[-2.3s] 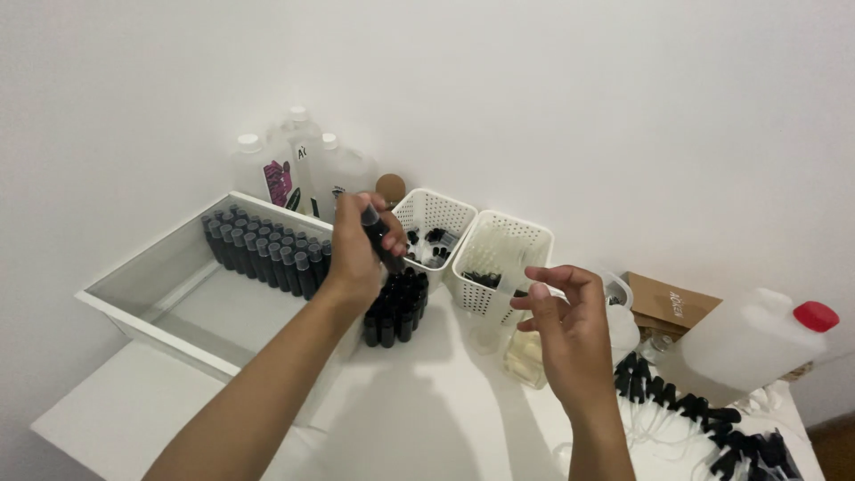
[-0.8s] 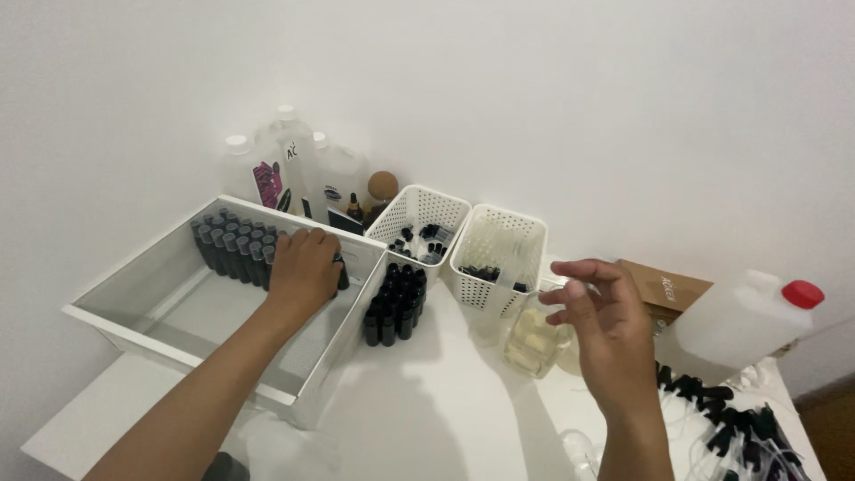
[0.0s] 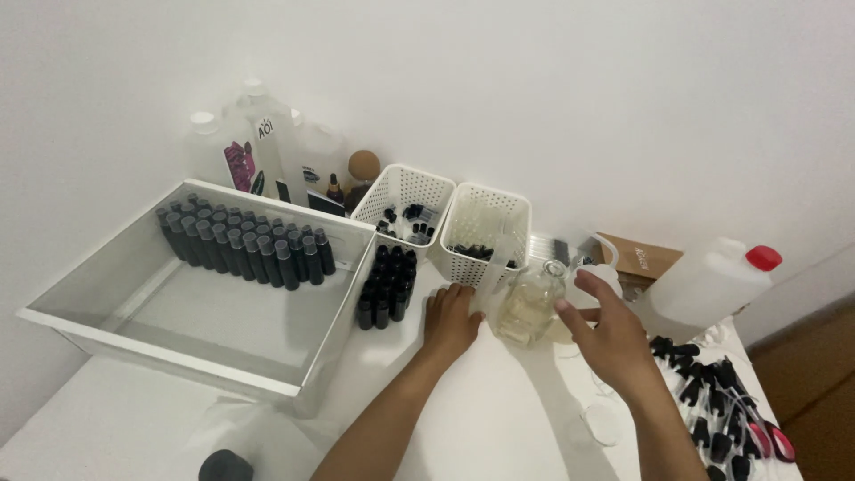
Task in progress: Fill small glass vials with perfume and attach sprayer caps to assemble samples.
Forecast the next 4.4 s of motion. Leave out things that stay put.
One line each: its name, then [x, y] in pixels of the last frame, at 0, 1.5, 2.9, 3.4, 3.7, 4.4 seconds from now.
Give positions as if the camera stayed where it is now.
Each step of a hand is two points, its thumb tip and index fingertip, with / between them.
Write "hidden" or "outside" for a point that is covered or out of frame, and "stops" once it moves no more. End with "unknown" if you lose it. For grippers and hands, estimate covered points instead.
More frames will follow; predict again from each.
glass perfume bottle: [529, 305] [556, 308] [564, 309] stops
clear graduated cylinder: [490, 281] [490, 281] [484, 296] stops
left hand: [479, 312]/[471, 294] [469, 337]/[464, 319] stops
right hand: [556, 301]/[580, 275] [551, 304]/[591, 251] [537, 315]/[528, 261] [545, 313]/[525, 255] stops

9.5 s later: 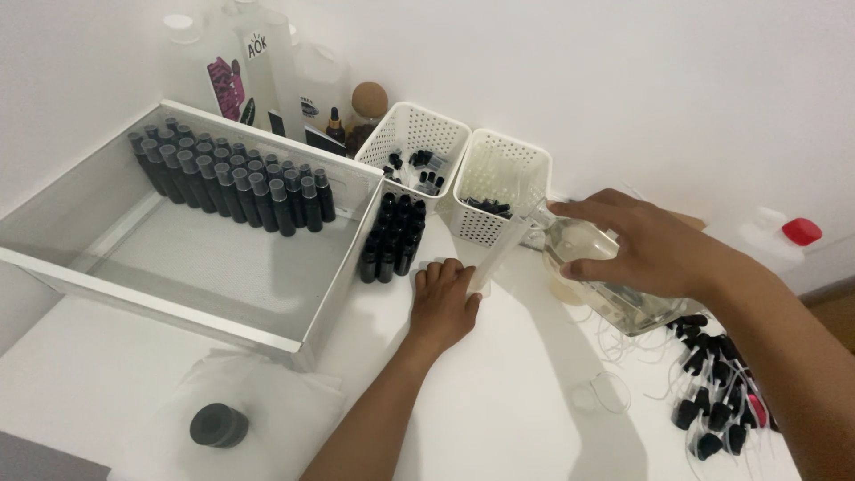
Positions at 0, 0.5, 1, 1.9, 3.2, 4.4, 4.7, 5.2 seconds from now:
glass perfume bottle: [608, 273] [608, 272] [608, 272] [608, 272] [542, 273] [546, 262] stops
plastic squeeze wash bottle: hidden hidden hidden hidden [618, 251] [628, 260] [651, 282] [623, 283]
right hand: [571, 271]/[551, 205] [570, 271]/[551, 204] [570, 270]/[551, 205] [569, 271]/[551, 205] [535, 288]/[575, 236] [609, 274]/[657, 253] [652, 290]/[673, 246] [604, 304]/[640, 253]

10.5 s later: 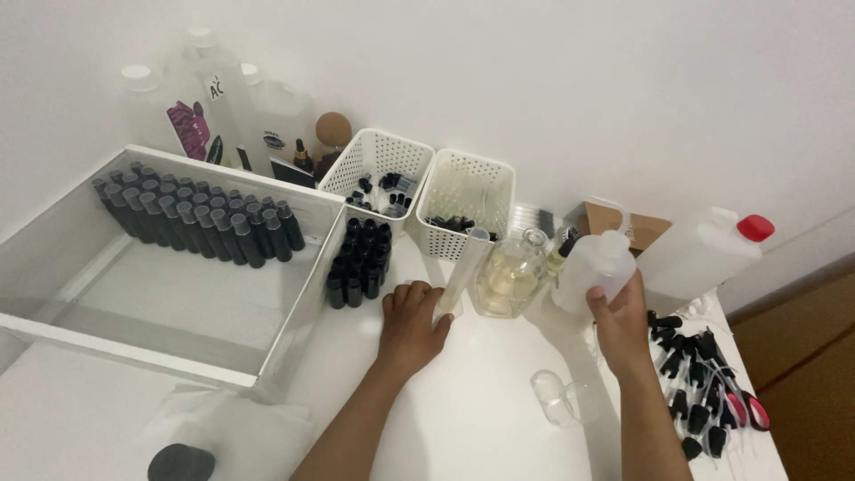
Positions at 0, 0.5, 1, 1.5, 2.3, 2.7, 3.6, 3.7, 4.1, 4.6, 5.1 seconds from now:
plastic squeeze wash bottle: [590, 278] [548, 261] stops
clear graduated cylinder: [462, 270] [463, 269] [466, 268] [466, 268] [479, 265] [533, 291] [530, 293] [529, 292] [524, 285] [522, 280] [517, 278]
small glass beaker: [572, 402] [572, 402] [583, 400] [481, 316] [427, 279] [441, 283] [449, 289] stops
left hand: [447, 318]/[441, 296] [447, 317]/[442, 293] [438, 293]/[439, 297] [486, 335]/[472, 290] [446, 295]/[414, 256] [461, 304]/[433, 261] [467, 309]/[444, 267] stops
right hand: [602, 283]/[609, 255] [610, 277]/[661, 250] [572, 425]/[568, 384] [471, 339]/[501, 288] [477, 262]/[488, 248] [541, 279]/[532, 255] [526, 282]/[515, 270] [524, 283]/[513, 271] [523, 279]/[512, 268] [524, 272]/[516, 260] [518, 271]/[512, 259]

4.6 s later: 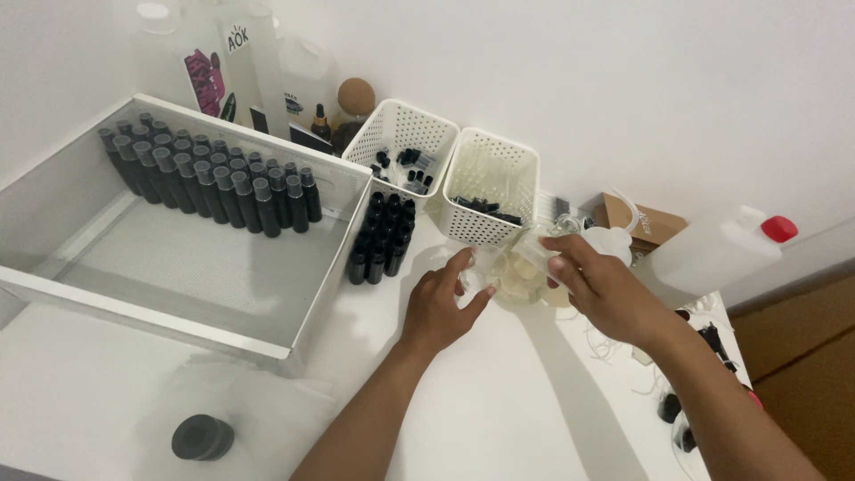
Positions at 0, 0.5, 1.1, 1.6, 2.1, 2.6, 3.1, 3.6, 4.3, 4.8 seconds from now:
clear graduated cylinder: [553, 267] [549, 264] [548, 262] [545, 257] [546, 256] [546, 254] [545, 253] [545, 252] [543, 250] [539, 248]
right hand: [559, 259]/[547, 246] [554, 258]/[544, 245] [554, 256]/[545, 246] [555, 252]/[545, 240] [555, 250]/[546, 239] [558, 250]/[548, 240] [557, 246]/[548, 236] [556, 245]/[546, 235] [555, 246]/[545, 234] [548, 241]/[543, 232]

